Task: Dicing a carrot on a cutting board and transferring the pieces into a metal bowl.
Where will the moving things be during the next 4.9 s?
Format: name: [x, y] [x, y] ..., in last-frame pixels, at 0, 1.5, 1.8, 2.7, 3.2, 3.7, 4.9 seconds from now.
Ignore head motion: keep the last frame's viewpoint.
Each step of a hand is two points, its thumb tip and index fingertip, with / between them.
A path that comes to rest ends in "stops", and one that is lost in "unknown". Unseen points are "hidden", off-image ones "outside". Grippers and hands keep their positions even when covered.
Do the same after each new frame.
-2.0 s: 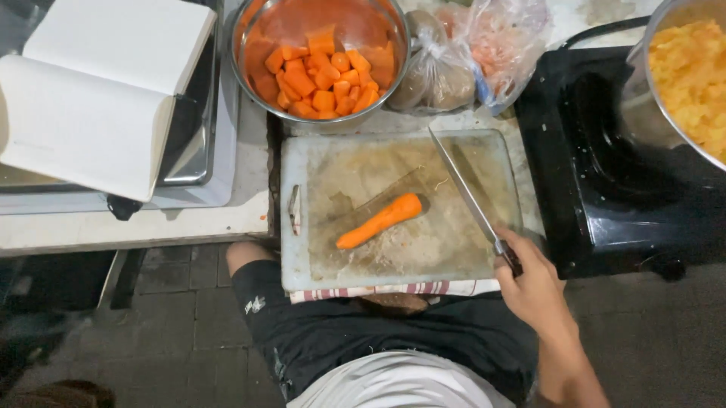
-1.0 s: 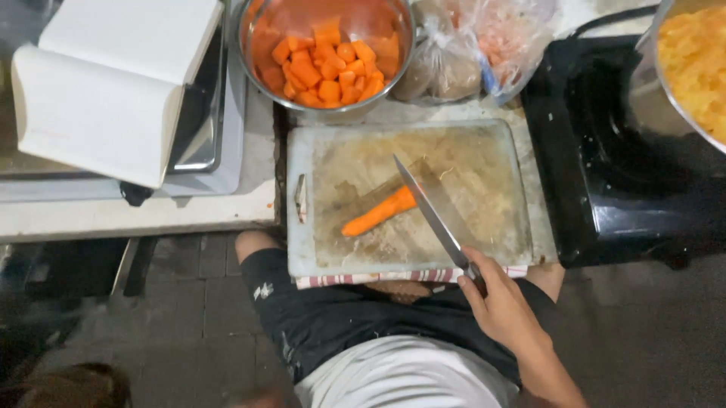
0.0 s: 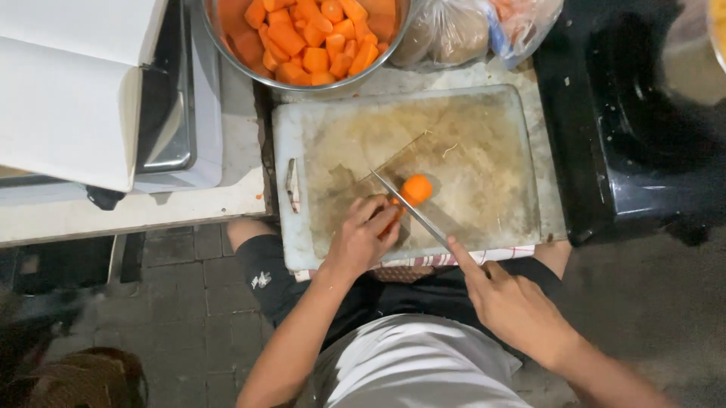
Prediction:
kitchen knife: [429, 227] [458, 236] [439, 228] [424, 226] [493, 173] [498, 192] [498, 192]
long peeled carrot: [389, 215] [413, 227] [409, 223] [402, 229] [420, 193] [381, 181] hidden
thick carrot end piece: [416, 189] [416, 189] [416, 189] [416, 189] [415, 175] [381, 170] hidden
short carrot middle piece: hidden [444, 206] [444, 206] [444, 206] [449, 200] [405, 180] hidden
left hand: [396, 218]/[398, 209] [418, 236]/[414, 221] [411, 230]/[407, 220] [404, 233]/[399, 217] [430, 202]/[422, 181] [401, 192]/[385, 172] [373, 366]/[363, 319]
right hand: [473, 289]/[453, 240] [472, 274]/[460, 241] [467, 272]/[447, 241] [446, 251]/[432, 213] [493, 197]/[494, 171] [402, 181]/[400, 142] [511, 224]/[520, 198]

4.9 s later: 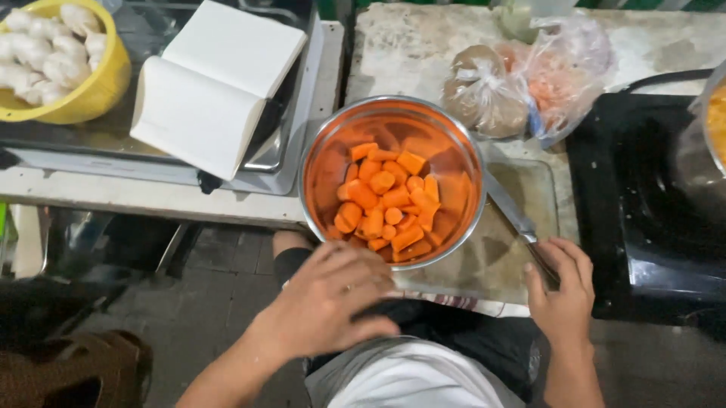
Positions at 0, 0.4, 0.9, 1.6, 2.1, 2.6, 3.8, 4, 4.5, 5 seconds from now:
kitchen knife: [521, 224] [521, 224] [521, 224] [532, 227] [548, 245] [516, 258] [508, 260] [508, 258] [490, 253] [476, 254]
metal bowl of carrot chunks: [392, 181] [392, 181] [392, 181] [363, 170] [355, 165] stops
carrot chunk: hidden hidden hidden hidden hidden hidden [482, 246] [482, 243] [484, 237] [488, 227]
left hand: [393, 329]/[391, 292] outside [400, 254]/[385, 242] [331, 257]/[314, 240] [395, 214]/[392, 216] [482, 288]/[493, 279] [481, 263]/[481, 255] [482, 259]/[484, 252] [486, 252]/[487, 241] [491, 237]/[492, 233]
right hand: [530, 266]/[540, 244] [474, 276]/[475, 258] [508, 268]/[511, 251] [537, 272]/[541, 243] [540, 286]/[550, 275] [522, 288]/[519, 259] [505, 321]/[510, 305] [505, 321]/[511, 302] [503, 324]/[510, 331] [503, 332]/[499, 330]

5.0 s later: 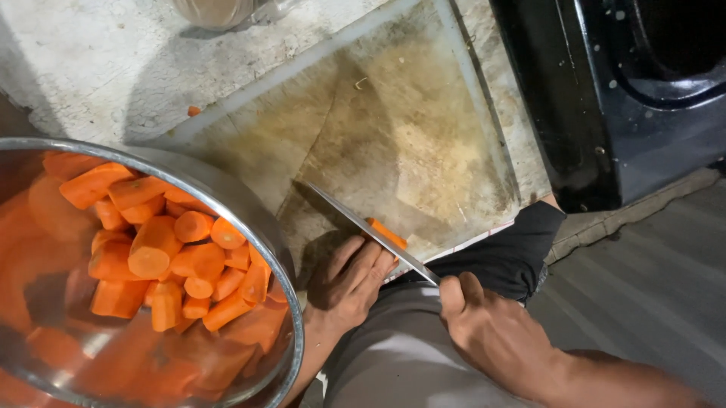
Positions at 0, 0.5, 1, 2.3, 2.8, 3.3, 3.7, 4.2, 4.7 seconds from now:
kitchen knife: [391, 247] [384, 231] [380, 229] [392, 252] [381, 239] [370, 229] [399, 238] [404, 244] [417, 268]
carrot chunk: [385, 236] [389, 236] [385, 262] [389, 244] [389, 241] [387, 279] [385, 284] [379, 290] [380, 289]
left hand: [395, 260]/[395, 241] [396, 262]/[397, 243] [395, 284]/[394, 272] [401, 267]/[392, 258] [398, 271]/[394, 256] [397, 296]/[392, 287] [398, 298]/[395, 289] [393, 301]/[391, 294] [389, 303]/[389, 301]
right hand: [464, 301]/[459, 308] [440, 290]/[439, 281] [422, 274]/[426, 271] [463, 311]/[458, 308] [453, 300]/[445, 291] [408, 271]/[414, 260] [432, 281]/[437, 264] [433, 282]/[422, 242] [448, 311]/[448, 284]

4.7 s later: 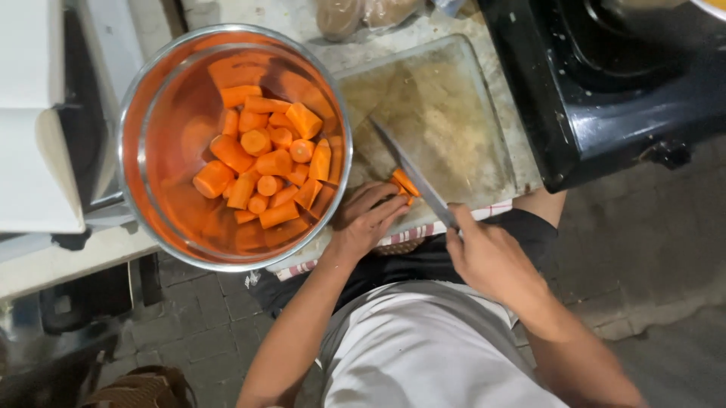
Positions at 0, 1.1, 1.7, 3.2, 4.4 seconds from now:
kitchen knife: [431, 198] [418, 200] [409, 194] [456, 213] [437, 205]
half carrot chunk: [405, 180] [405, 180] [405, 180] [418, 182] [457, 147]
left hand: [407, 205]/[408, 201] [411, 195]/[413, 190] [415, 199]/[411, 192] [413, 202]/[390, 154] [412, 203]/[414, 199]
right hand: [452, 234]/[454, 219] [451, 241]/[455, 242] [434, 234]/[440, 234] [475, 255]/[481, 255] [459, 241]/[463, 242]

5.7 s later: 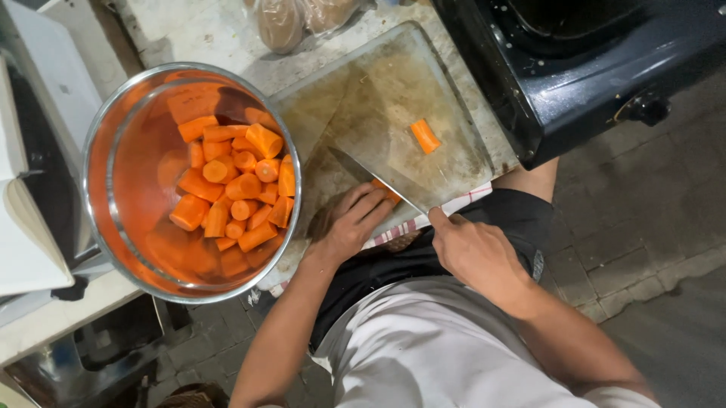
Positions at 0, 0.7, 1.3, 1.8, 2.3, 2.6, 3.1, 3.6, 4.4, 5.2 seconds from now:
kitchen knife: [403, 197] [403, 195] [393, 197] [391, 184] [398, 196] [394, 203] [403, 183] [401, 203] [451, 185] [440, 198]
carrot chunk: [386, 193] [388, 185] [385, 172] [387, 172] [390, 176] [388, 172] [388, 176] [390, 178] [396, 187] [396, 185]
left hand: [387, 214]/[395, 202] [391, 206]/[395, 196] [382, 196]/[392, 184] [379, 199]/[390, 187] [384, 206]/[393, 192] [382, 201]/[394, 187] [376, 205]/[390, 191] [381, 208]/[390, 198] [383, 199]/[395, 178] [395, 203]/[394, 174]
right hand: [440, 231]/[441, 228] [437, 227]/[448, 234] [442, 231]/[445, 230] [428, 214]/[434, 214] [436, 230]/[443, 235] [434, 235]/[440, 237] [434, 225]/[443, 223] [435, 235]/[439, 236] [474, 226]/[478, 217] [460, 240]/[467, 231]

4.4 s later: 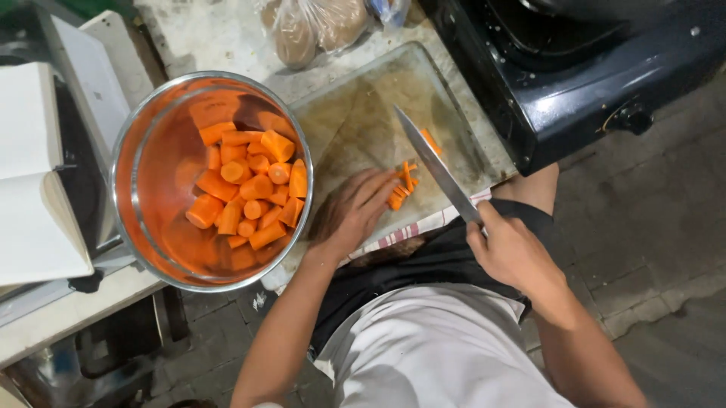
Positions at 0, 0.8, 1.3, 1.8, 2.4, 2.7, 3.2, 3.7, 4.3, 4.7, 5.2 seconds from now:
kitchen knife: [451, 190] [441, 203] [417, 208] [417, 206] [416, 205] [416, 193] [404, 195] [395, 191] [396, 193] [391, 193] [387, 190]
carrot chunk: [400, 190] [400, 190] [395, 200] [392, 203] [392, 197] [390, 194] [390, 192] [388, 187] [388, 191] [389, 188] [388, 181]
left hand: [387, 202]/[399, 182] [399, 208]/[399, 180] [398, 209]/[386, 180] [402, 216]/[389, 194] [399, 210]/[393, 202] [397, 208]/[395, 203] stops
right hand: [473, 228]/[477, 221] [461, 242]/[467, 235] [438, 246]/[444, 236] [441, 243]/[443, 226] [438, 241]/[441, 228] [437, 232]/[445, 229] [433, 229]/[441, 236] [427, 223]/[435, 230] [425, 228]/[430, 228] [423, 227]/[430, 232] [412, 220]/[422, 227]

